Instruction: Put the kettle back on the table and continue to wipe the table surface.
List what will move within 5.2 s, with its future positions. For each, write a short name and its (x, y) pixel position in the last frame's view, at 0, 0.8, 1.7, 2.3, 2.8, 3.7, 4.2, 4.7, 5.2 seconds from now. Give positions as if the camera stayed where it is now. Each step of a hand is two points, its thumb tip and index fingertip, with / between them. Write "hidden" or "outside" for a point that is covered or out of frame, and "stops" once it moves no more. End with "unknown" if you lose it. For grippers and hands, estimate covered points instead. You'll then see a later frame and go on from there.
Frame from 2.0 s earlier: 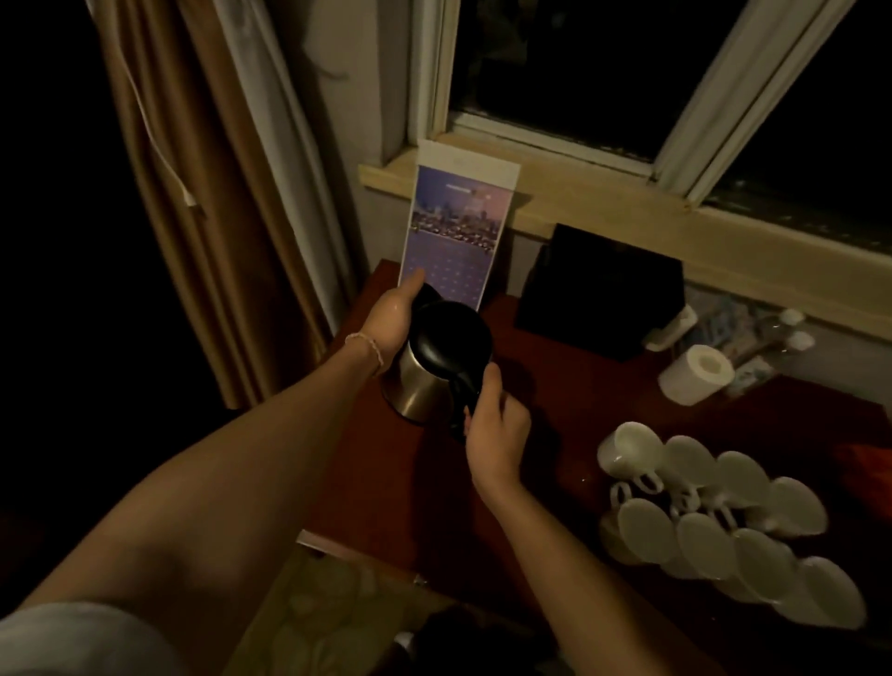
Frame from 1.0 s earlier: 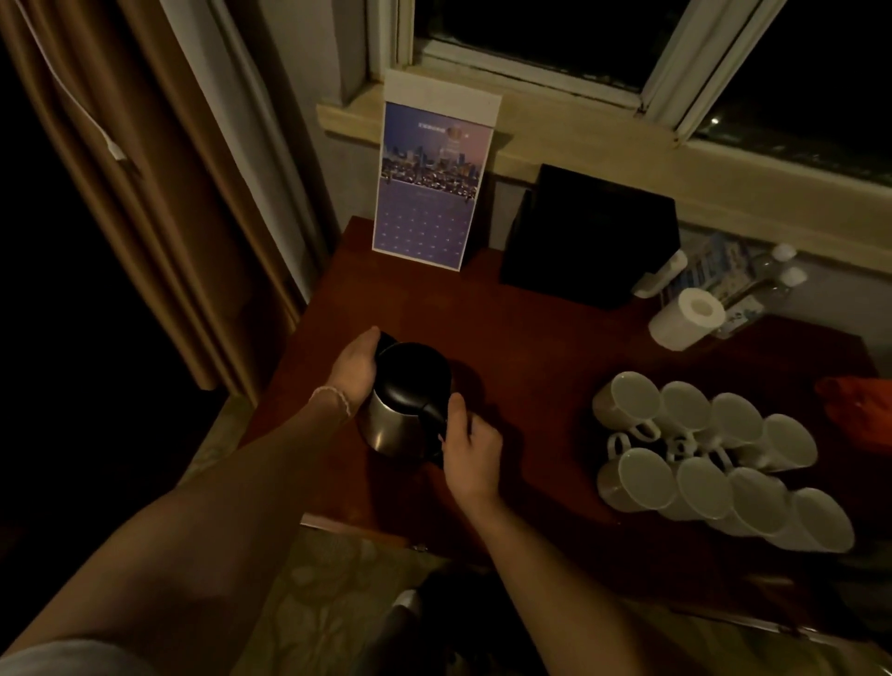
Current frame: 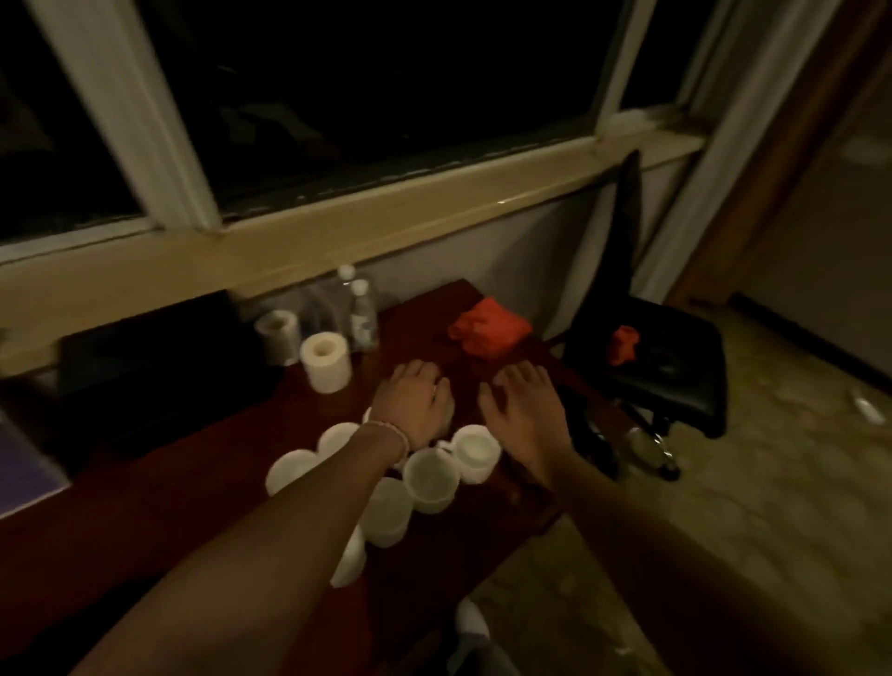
steel kettle with black lid: (574, 435) (548, 432) (535, 365) (206, 372) (37, 536) (150, 564) (149, 565) (136, 579) (113, 608)
left hand: (446, 376)/(436, 388) (566, 391)/(516, 383) (554, 306)/(531, 315) (167, 281)/(168, 311) outside/(4, 475) (136, 514)/(119, 518) (127, 520)/(112, 521) (9, 609)/outside outside
right hand: (492, 385)/(506, 395) (591, 411)/(595, 456) (581, 331)/(583, 383) (217, 318)/(232, 383) (42, 485)/(74, 545) (156, 564)/(157, 616) (155, 575)/(166, 612) (150, 614)/(180, 593) outside

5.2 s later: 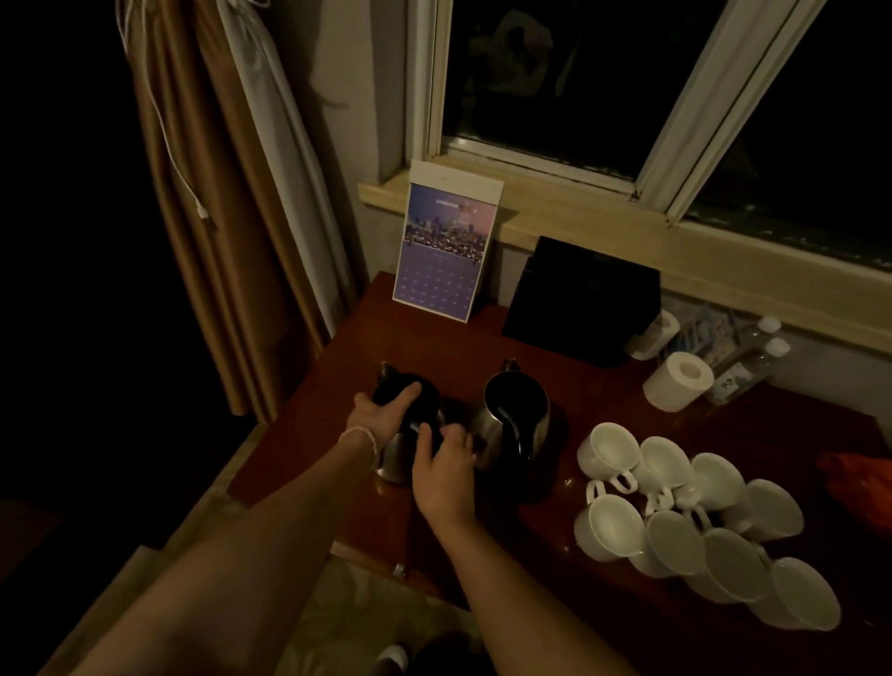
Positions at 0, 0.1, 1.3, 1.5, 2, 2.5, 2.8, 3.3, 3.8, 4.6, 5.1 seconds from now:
steel kettle with black lid: (406, 426) (418, 420) (421, 390) (421, 390) hidden hidden hidden hidden hidden hidden hidden
folded orange cloth: (859, 486) (859, 486) (859, 486) (859, 486) (859, 486) (881, 497) (873, 493) (871, 553) (875, 549) (872, 614) outside
left hand: (418, 383)/(372, 398) (431, 384)/(395, 385) (522, 373)/(517, 351) (598, 394)/(592, 370) (859, 502)/(835, 464) (787, 453)/(771, 424) (779, 446)/(771, 422) (789, 461)/(782, 434) (792, 464)/(791, 444) (833, 497)/(809, 460) (838, 511)/(825, 476)
right hand: (426, 423)/(435, 432) (430, 423)/(434, 437) (538, 405)/(548, 403) (622, 414)/(628, 415) outside (848, 467)/(853, 450) (826, 459)/(832, 452) (827, 534)/(819, 514) (839, 510)/(867, 499) (849, 613)/(837, 575) (857, 565)/(865, 543)

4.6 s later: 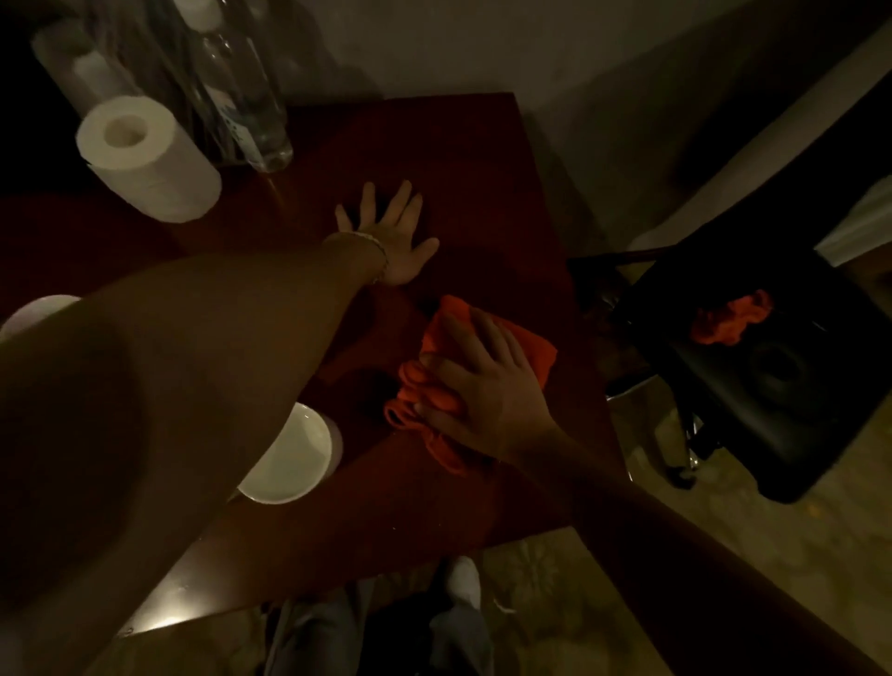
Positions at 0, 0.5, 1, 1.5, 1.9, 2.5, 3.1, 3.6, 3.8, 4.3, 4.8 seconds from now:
folded orange cloth: (474, 379) (502, 353) (505, 347) (453, 408) (545, 356) (558, 448) (515, 347) (518, 454) (573, 450) (549, 352) (506, 197)
left hand: (438, 243)/(419, 200) (443, 259)/(437, 214) (437, 262)/(434, 216) (436, 272)/(431, 225) (455, 274)/(439, 228) (463, 290)/(444, 249) (429, 301)/(443, 255) (455, 336)/(440, 290) (455, 362)/(435, 315) (454, 354)/(433, 307) (452, 288)/(426, 261)
right hand: (424, 405)/(428, 355) (438, 333)/(466, 291) (430, 331)/(458, 313) (387, 457)/(395, 399) (483, 367)/(487, 337) (505, 489)/(500, 435) (441, 346)/(471, 310) (458, 517)/(459, 447) (511, 488)/(522, 433) (492, 371)/(505, 331) (448, 200)/(462, 167)

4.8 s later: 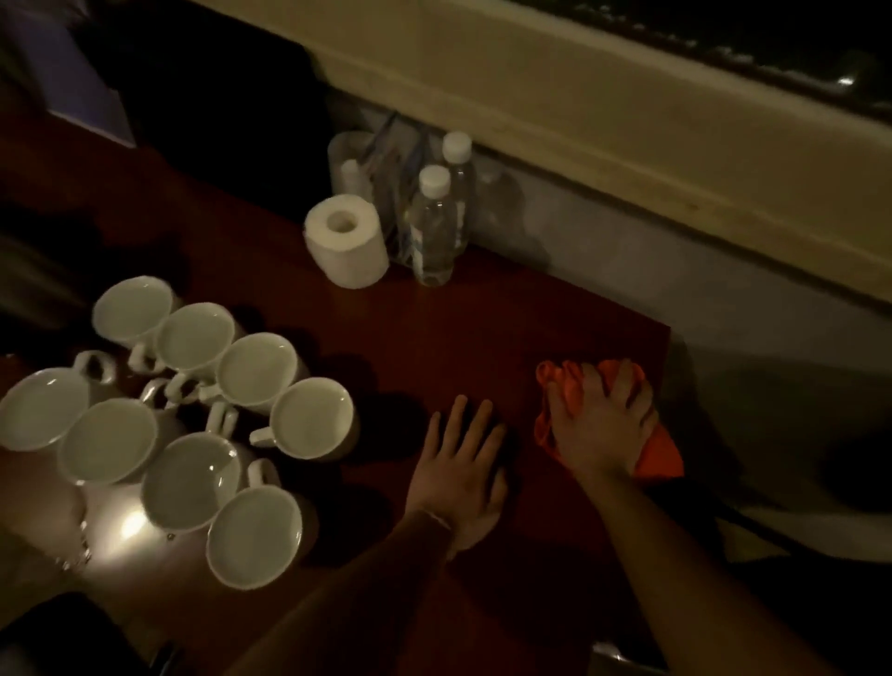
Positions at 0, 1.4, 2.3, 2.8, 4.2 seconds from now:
folded orange cloth: (608, 421) outside outside outside (75, 552)
left hand: (502, 473)/(498, 430) outside (405, 632)/(335, 593) (331, 635)/(264, 627) (133, 522)/(83, 524)
right hand: (550, 393)/(583, 371) outside (425, 600)/(401, 532) (360, 640)/(359, 560) (312, 641)/(321, 571)

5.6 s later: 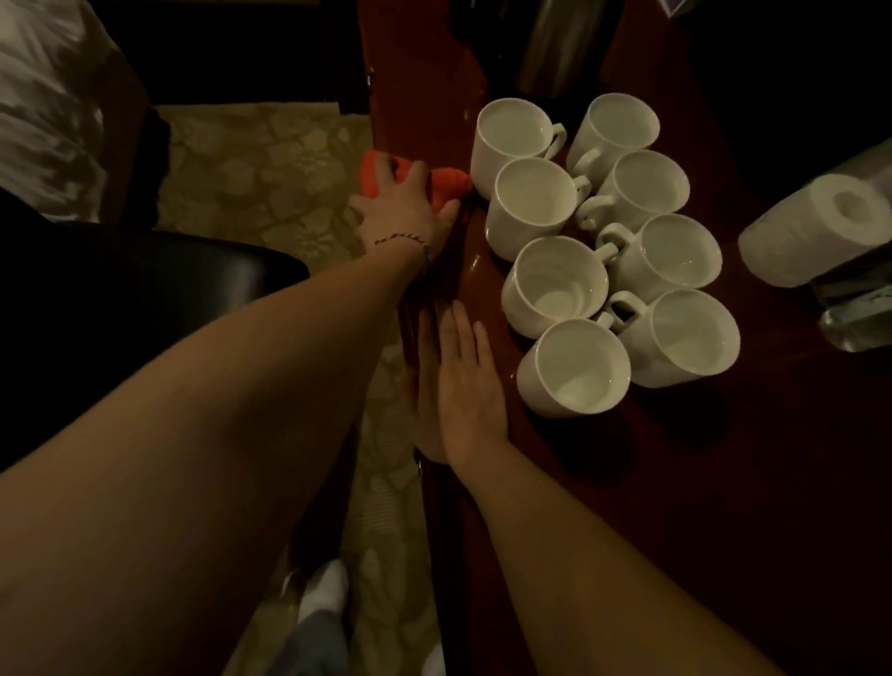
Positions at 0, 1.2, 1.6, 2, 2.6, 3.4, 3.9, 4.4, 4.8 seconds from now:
folded orange cloth: (411, 185) (412, 183) (438, 306) (458, 429) (491, 642) (528, 649) (658, 547) outside (654, 588)
left hand: (457, 206)/(430, 183) (455, 206)/(431, 184) (482, 339)/(458, 303) (508, 477)/(483, 421) outside/(576, 644) (491, 510)/(451, 438) (514, 498)/(450, 436) (520, 504)/(454, 439) (528, 505)/(475, 441)
right hand: (413, 369)/(434, 306) (408, 382)/(433, 338) (443, 537)/(459, 464) (550, 609)/(564, 522) (605, 647)/(606, 567) (477, 664)/(477, 581) (647, 531)/(665, 479) outside/(576, 623) (631, 597)/(635, 516)

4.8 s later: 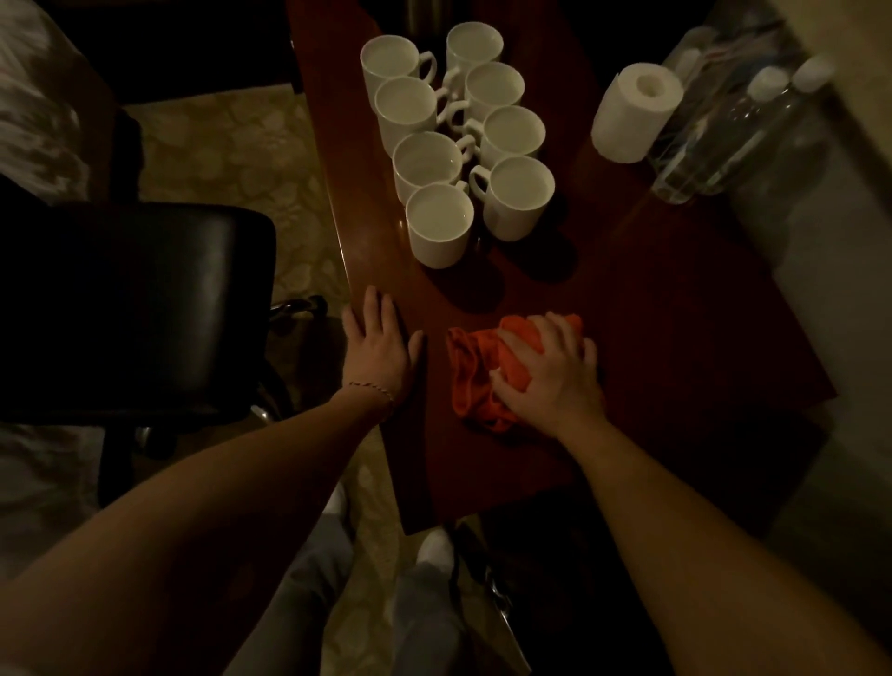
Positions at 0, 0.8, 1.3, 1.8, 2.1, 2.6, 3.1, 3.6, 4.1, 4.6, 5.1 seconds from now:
folded orange cloth: (513, 369) (519, 390) (522, 383) (523, 386) (473, 350) (435, 321) (464, 312) (487, 304) (497, 353) (693, 345) (791, 356)
left hand: (421, 326)/(383, 291) (429, 355)/(439, 312) (472, 427)/(522, 371) (516, 458)/(570, 413) (472, 411)/(508, 360) (461, 369)/(475, 305) (490, 362)/(507, 298) (524, 343)/(524, 275) (505, 417)/(530, 370) (694, 404)/(744, 378) (802, 414)/(850, 391)
right hand: (493, 372)/(503, 329) (457, 374)/(509, 350) (482, 429)/(527, 408) (495, 498)/(534, 493) (485, 453)/(536, 445) (488, 420)/(533, 421) (491, 424)/(533, 428) (492, 427)/(537, 430) (497, 442)/(547, 442) (629, 394)/(676, 411) (626, 382)/(696, 401)

